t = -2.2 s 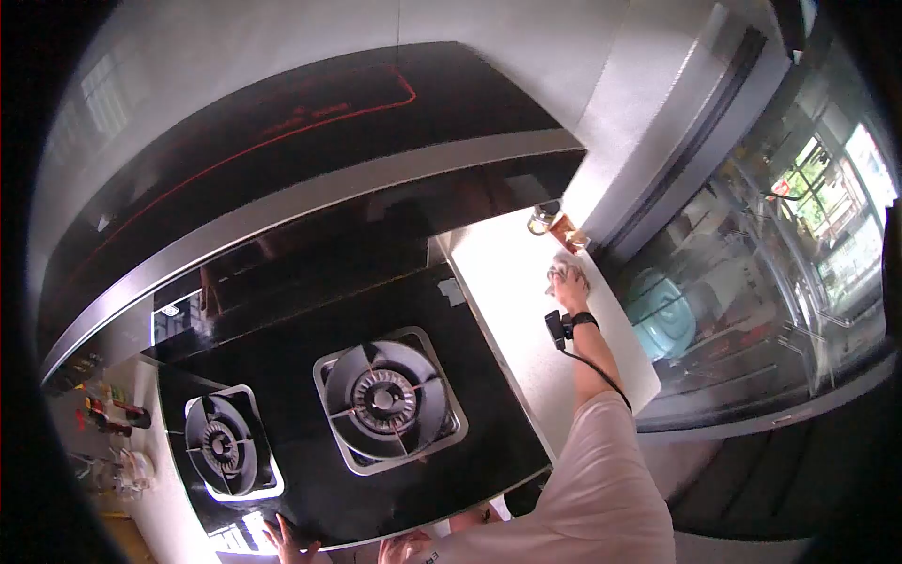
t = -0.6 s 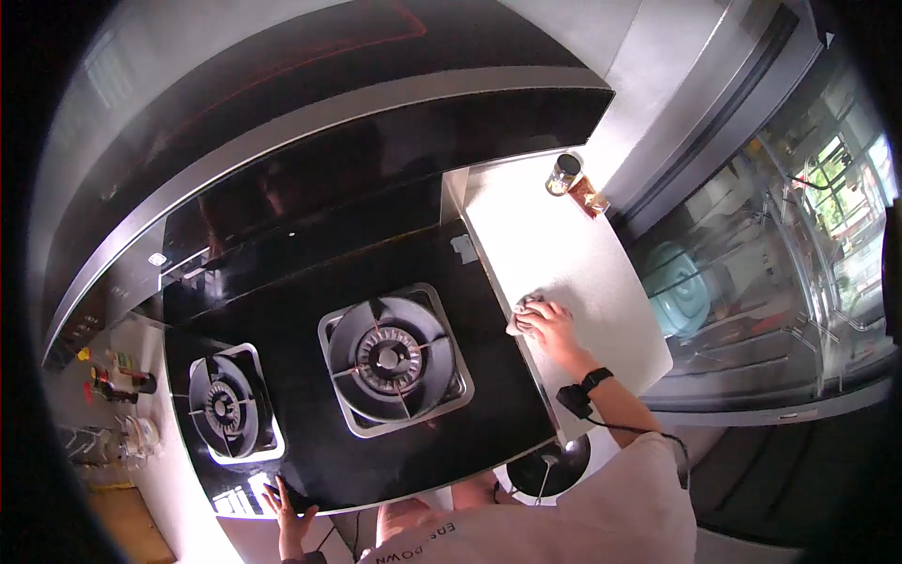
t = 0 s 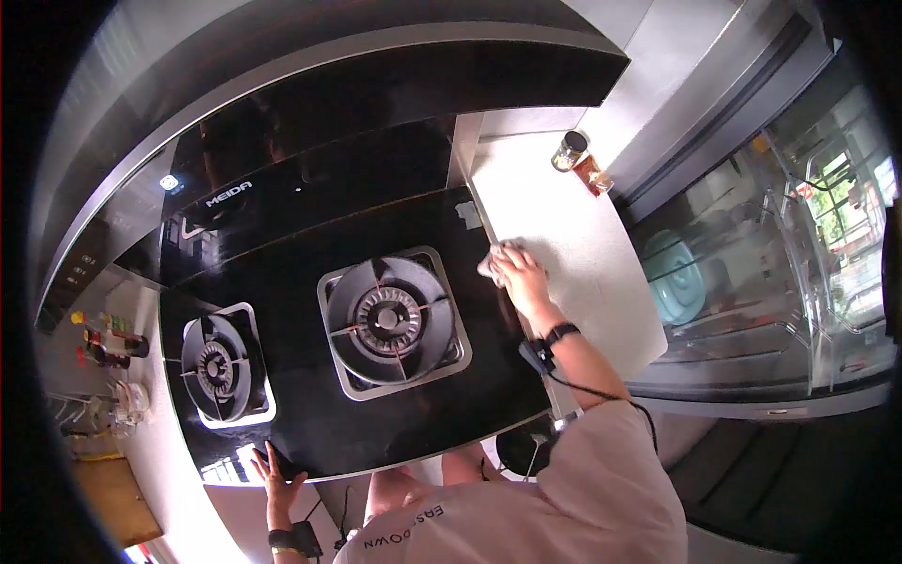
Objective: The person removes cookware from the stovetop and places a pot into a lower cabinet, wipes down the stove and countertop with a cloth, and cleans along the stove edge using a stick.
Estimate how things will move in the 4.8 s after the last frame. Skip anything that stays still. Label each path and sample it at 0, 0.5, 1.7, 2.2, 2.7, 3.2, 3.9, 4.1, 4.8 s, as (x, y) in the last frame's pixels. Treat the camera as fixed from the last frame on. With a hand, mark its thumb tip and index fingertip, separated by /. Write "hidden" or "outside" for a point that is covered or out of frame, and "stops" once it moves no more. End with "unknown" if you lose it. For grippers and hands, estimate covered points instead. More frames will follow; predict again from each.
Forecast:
gray cleaning cloth: (498, 262) (572, 364) (571, 375) stops
left hand: (305, 483)/(266, 443) (304, 480)/(265, 443) (301, 477)/(265, 443) (325, 479)/(287, 445) (393, 476)/(360, 433) (400, 476)/(366, 434) unknown
right hand: (503, 276)/(497, 260) (573, 382)/(567, 366) (530, 299)/(532, 296) (507, 268)/(514, 265) (497, 261)/(504, 259) (496, 258)/(501, 257) (496, 258)/(501, 256) (499, 258)/(505, 255) (505, 248)/(508, 250)

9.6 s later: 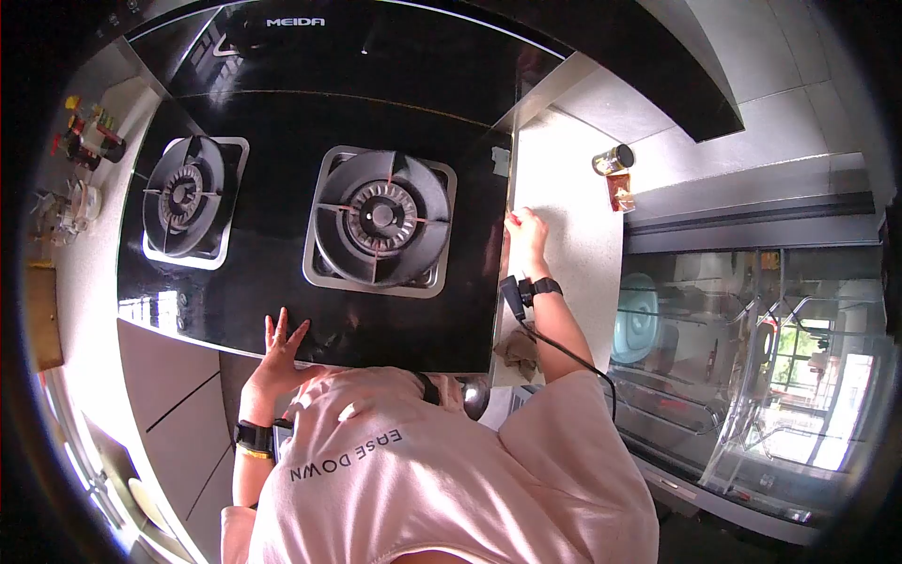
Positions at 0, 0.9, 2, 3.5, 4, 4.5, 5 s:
thin wooden stick: hidden hidden hidden (526, 264) (546, 257) (598, 335) hidden
right hand: (509, 218)/(513, 218) (510, 214)/(514, 214) (517, 216)/(521, 215) (525, 278)/(526, 272) (544, 265)/(546, 260) (596, 343)/(597, 341) (577, 383)/(578, 381)

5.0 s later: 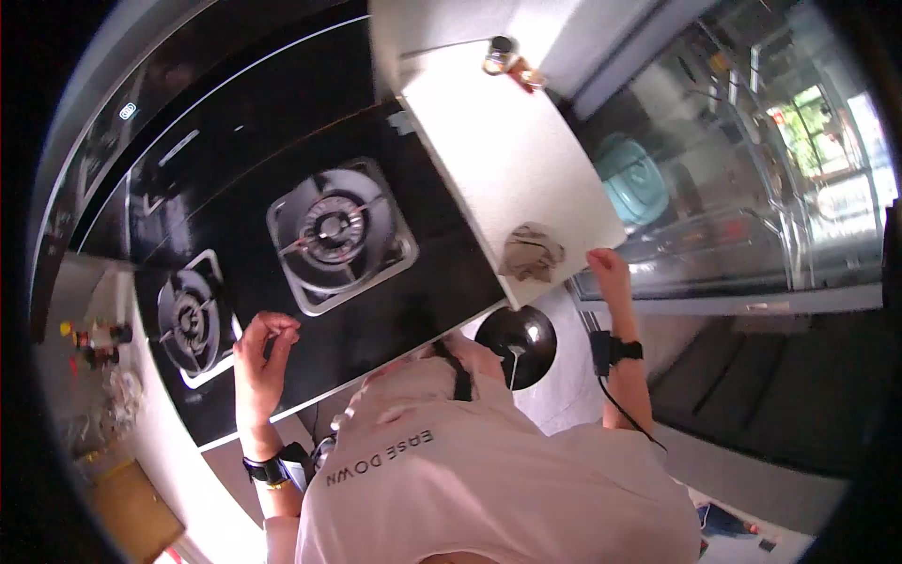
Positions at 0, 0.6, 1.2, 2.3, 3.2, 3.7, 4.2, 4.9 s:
thin wooden stick: hidden hidden (479, 341) (512, 430) (248, 469) outside outside outside
right hand: (589, 255)/(590, 254) (544, 221)/(545, 220) (491, 358)/(493, 349) (510, 443)/(513, 432) (260, 477)/(258, 473) outside outside outside

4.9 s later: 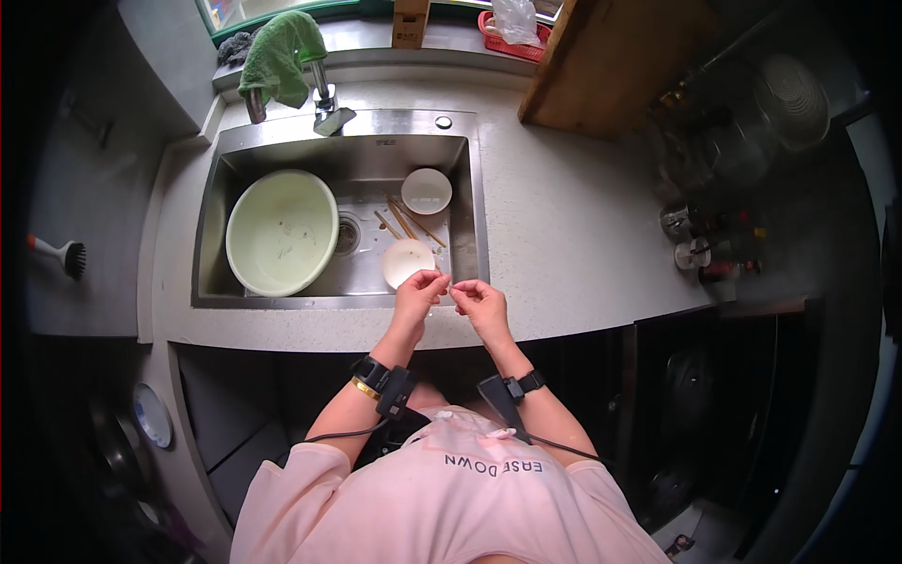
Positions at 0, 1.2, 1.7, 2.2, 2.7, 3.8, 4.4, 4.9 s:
thin wooden stick: (448, 286) (495, 301) (549, 367) (587, 414) (619, 500) (647, 544) (665, 527) (666, 521)
left hand: (444, 276)/(445, 277) (366, 232)/(384, 241) (355, 218)/(357, 224) (435, 229)/(417, 246) (594, 323)/(570, 335) (650, 497)/(666, 482) (634, 509)/(650, 483) unknown
right hand: (453, 290)/(454, 288) (499, 306)/(495, 306) (545, 348)/(538, 345) (584, 424)/(582, 417) (612, 508)/(615, 501) (644, 548)/(644, 546) (664, 528)/(662, 528) (666, 521)/(663, 523)

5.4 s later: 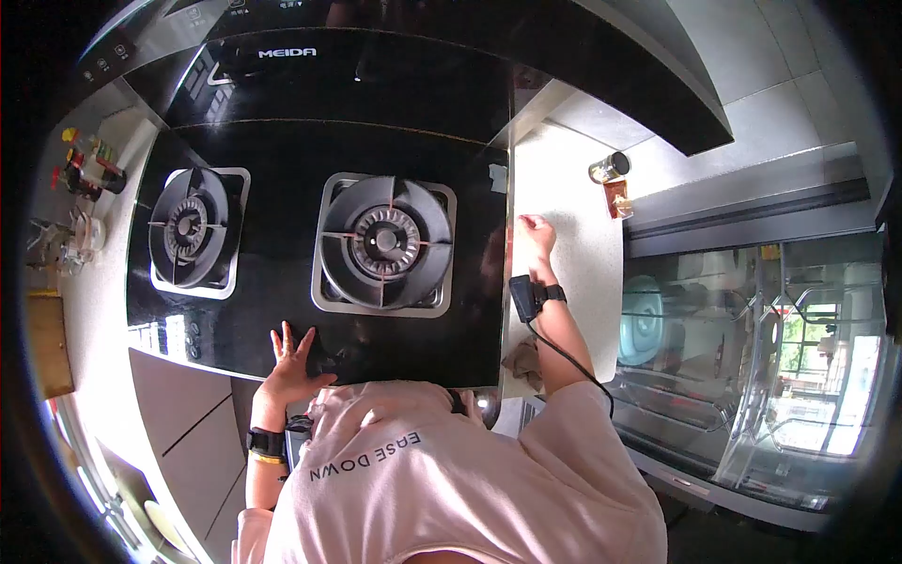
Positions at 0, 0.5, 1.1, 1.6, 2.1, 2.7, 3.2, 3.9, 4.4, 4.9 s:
thin wooden stick: (517, 217) (505, 228) (508, 255) (516, 232) (509, 225) (510, 220) (508, 225) (510, 200) (514, 185) (510, 160)
right hand: (517, 220)/(517, 219) (508, 227)/(514, 227) (507, 258)/(512, 261) (517, 236)/(521, 237) (508, 227)/(512, 232) (513, 225)/(513, 223) (507, 227)/(511, 227) (509, 203)/(515, 203) (517, 185)/(523, 186) (513, 163)/(516, 160)

